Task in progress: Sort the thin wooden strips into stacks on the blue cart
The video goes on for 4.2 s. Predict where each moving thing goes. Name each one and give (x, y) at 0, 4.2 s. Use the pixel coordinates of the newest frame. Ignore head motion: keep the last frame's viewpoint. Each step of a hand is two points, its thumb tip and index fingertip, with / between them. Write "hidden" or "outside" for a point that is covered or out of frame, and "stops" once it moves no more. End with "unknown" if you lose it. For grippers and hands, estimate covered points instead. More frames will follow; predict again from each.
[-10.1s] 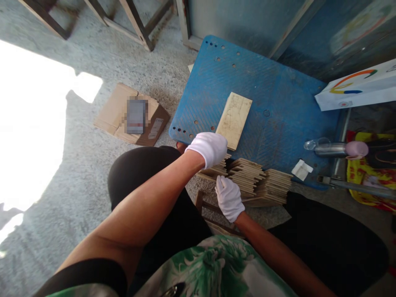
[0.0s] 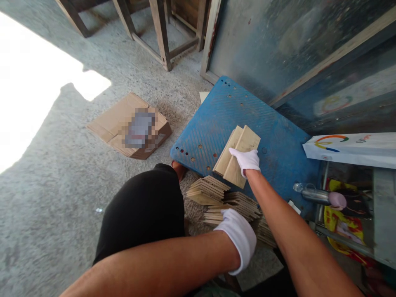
thin pale wooden strip: (243, 154) (232, 154)
left hand: (241, 248)/(241, 239) (257, 208)/(244, 197)
right hand: (229, 150)/(255, 151) (247, 220)/(244, 218)

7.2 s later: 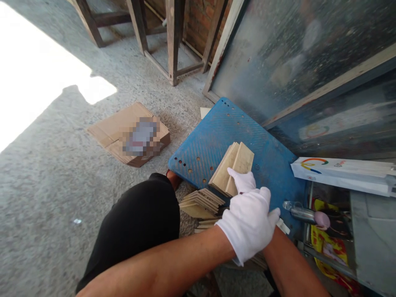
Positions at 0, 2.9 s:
left hand: (279, 213)/(265, 202) (236, 152)/(220, 148)

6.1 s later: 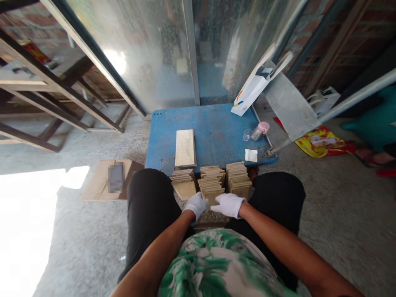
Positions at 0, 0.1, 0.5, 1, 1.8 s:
right hand: (211, 208)/(218, 205) (209, 206)/(216, 202) (216, 188)/(222, 186) (209, 188)/(215, 186) unknown

